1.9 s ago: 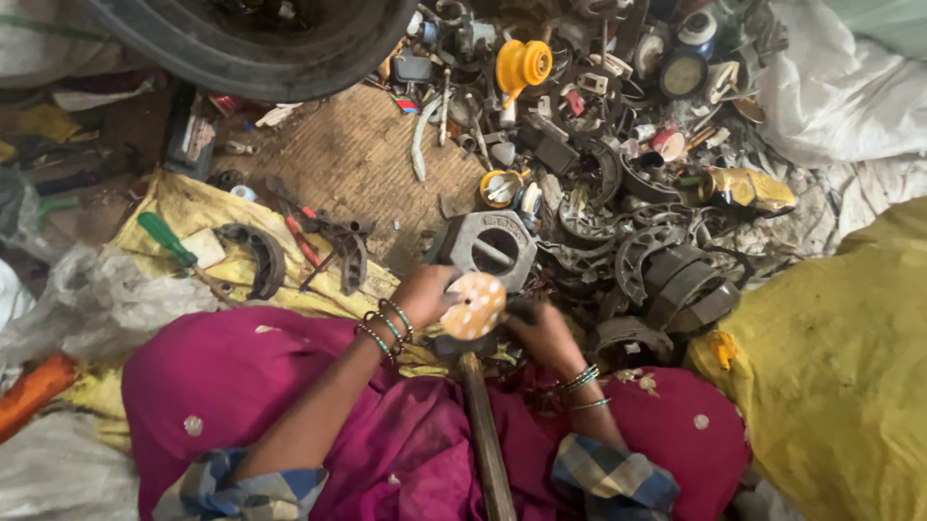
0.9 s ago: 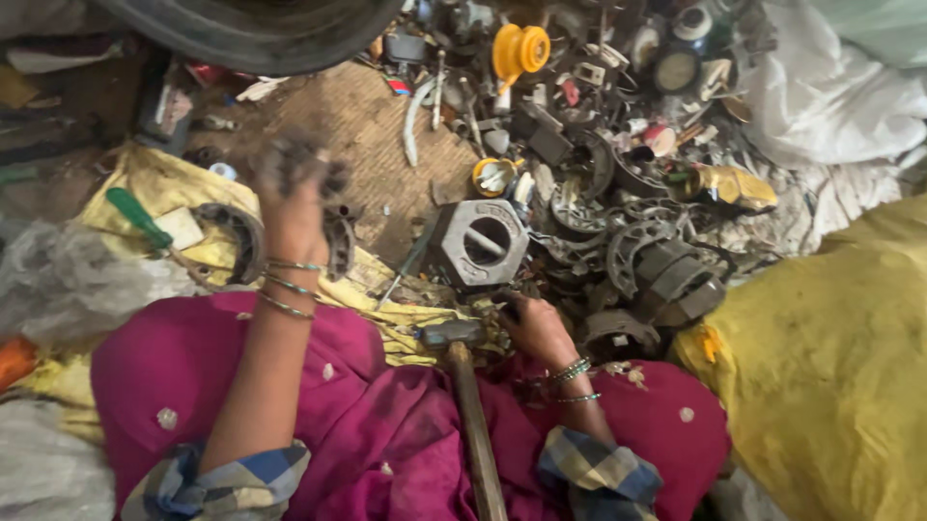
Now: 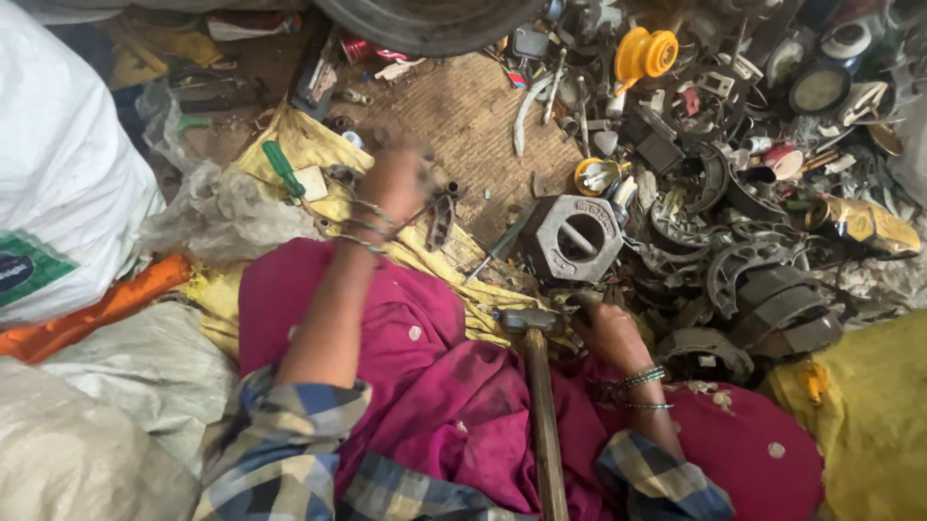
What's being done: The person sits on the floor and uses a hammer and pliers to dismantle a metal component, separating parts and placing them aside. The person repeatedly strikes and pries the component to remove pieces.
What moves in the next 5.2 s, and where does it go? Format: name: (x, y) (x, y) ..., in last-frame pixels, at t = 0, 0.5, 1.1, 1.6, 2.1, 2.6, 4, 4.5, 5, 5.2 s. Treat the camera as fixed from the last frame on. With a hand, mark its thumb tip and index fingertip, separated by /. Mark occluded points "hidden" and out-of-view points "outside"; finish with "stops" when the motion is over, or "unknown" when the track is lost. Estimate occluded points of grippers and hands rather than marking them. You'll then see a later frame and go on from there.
yellow spool-shaped plastic lid: (646, 55) (646, 55) (646, 55) (646, 55) (646, 55) (646, 55) (648, 55) (651, 78) (654, 86) (661, 83)
pliers with thin dark red handles: (588, 301) (605, 297) (610, 299) (610, 306) (611, 306) (612, 305) (619, 324) stops
left hand: (434, 178)/(425, 159) (445, 170)/(447, 170) (441, 147)/(436, 128) (490, 187)/(487, 172) (497, 194)/(495, 184) (495, 193)/(496, 192) (518, 201)/(516, 211) (524, 202)/(521, 198) (519, 204)/(516, 208) (515, 204)/(512, 214)
right hand: (570, 319)/(577, 304) (568, 323)/(575, 304) (571, 326)/(576, 303) (573, 327)/(580, 312) (569, 329)/(577, 311) (567, 331)/(575, 307) (650, 73)/(676, 17) (642, 103)/(670, 77) (637, 108)/(679, 86) (656, 98)/(693, 83)

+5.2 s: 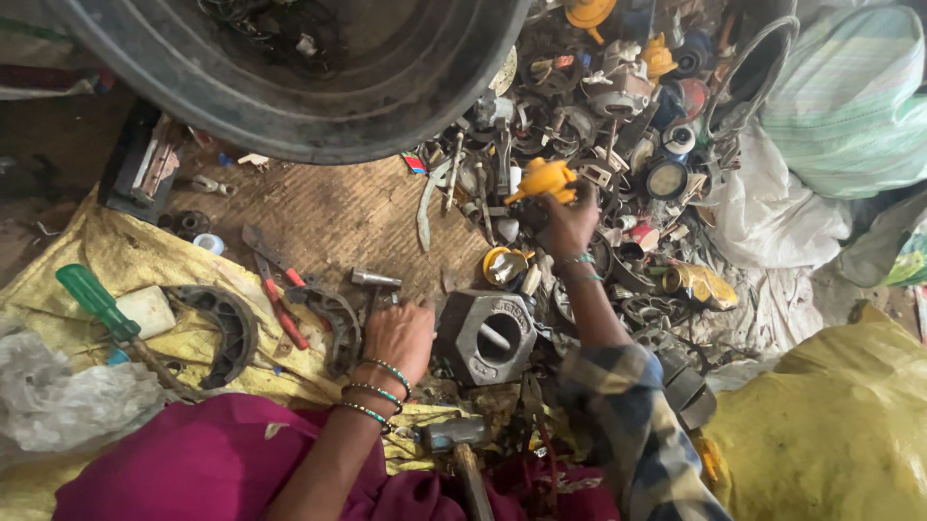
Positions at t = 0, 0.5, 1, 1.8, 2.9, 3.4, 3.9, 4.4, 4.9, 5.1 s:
yellow spool-shaped plastic lid: (546, 179) (613, 132) hidden hidden hidden hidden hidden hidden hidden hidden
curved grey brake shoe: hidden hidden hidden (553, 152) (329, 264) (110, 364) stops
curved dark-rimmed brake shoe: hidden hidden hidden hidden hidden hidden (596, 154) (381, 261) (364, 280) (364, 280)
left hand: (425, 318)/(420, 326) (422, 325)/(419, 326) (429, 327)/(427, 338) (428, 331)/(423, 338) (428, 331)/(428, 334) (429, 334)/(427, 345) (432, 332)/(429, 339) (436, 356)/(434, 361) (434, 352)/(435, 351) (432, 353)/(434, 351)
right hand: (544, 195)/(573, 181) (627, 141)/(621, 122) (544, 155)/(537, 140) (551, 150)/(550, 145) (548, 156)/(546, 145) (552, 163)/(552, 150) (604, 168)/(602, 159) (546, 135)/(546, 123) (591, 138)/(591, 126) (616, 175)/(621, 164)

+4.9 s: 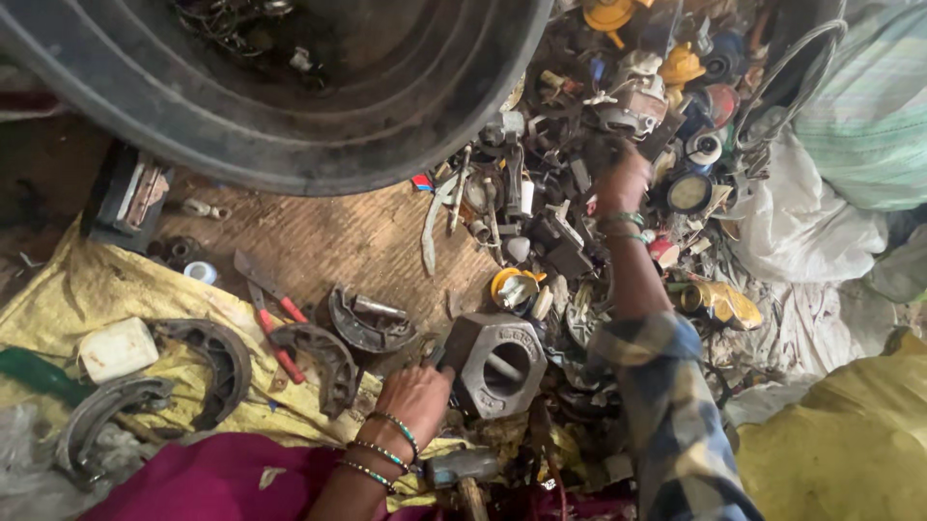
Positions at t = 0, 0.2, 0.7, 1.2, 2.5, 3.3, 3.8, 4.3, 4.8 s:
curved silver brake shoe: hidden (625, 185) (539, 230) (408, 303) stops
silver metal motor housing: (632, 107) (632, 107) (632, 107) (589, 143) outside hidden hidden hidden hidden
round blue plastic lid: hidden hidden hidden hidden (590, 146) (582, 158) (594, 197) hidden hidden
left hand: (438, 390)/(438, 388) (435, 390)/(438, 388) (435, 391)/(438, 389) (436, 390)/(438, 390) (443, 399)/(439, 383) (433, 388)/(435, 385) (433, 401)/(439, 392) (435, 422)/(438, 403) (441, 429)/(445, 408)
right hand: (608, 156)/(608, 144) (634, 197)/(640, 185) (552, 229)/(551, 219) (552, 153)/(624, 119) outside (569, 166)/(607, 133) (579, 222)/(598, 173) (620, 114)/(656, 67) (592, 125)/(618, 117)

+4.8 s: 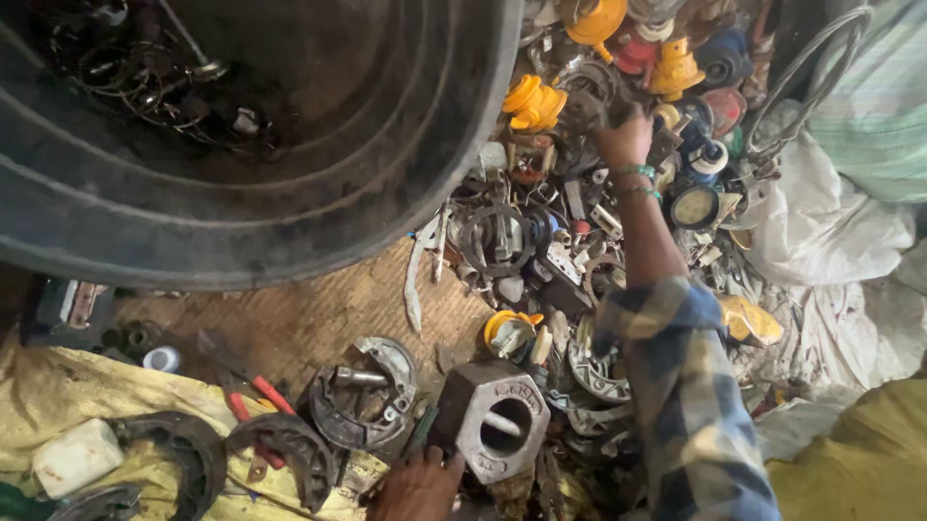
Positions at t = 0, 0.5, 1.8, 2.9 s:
wide grey brake shoe: (611, 98) (413, 304) (340, 382) (340, 382)
left hand: (450, 486)/(453, 458) (449, 491)/(460, 456) (445, 488)/(451, 462) (461, 486)/(457, 479)
right hand: (591, 123)/(619, 110) (590, 154)/(587, 140) (668, 189)/(636, 182) (590, 105)/(628, 68)

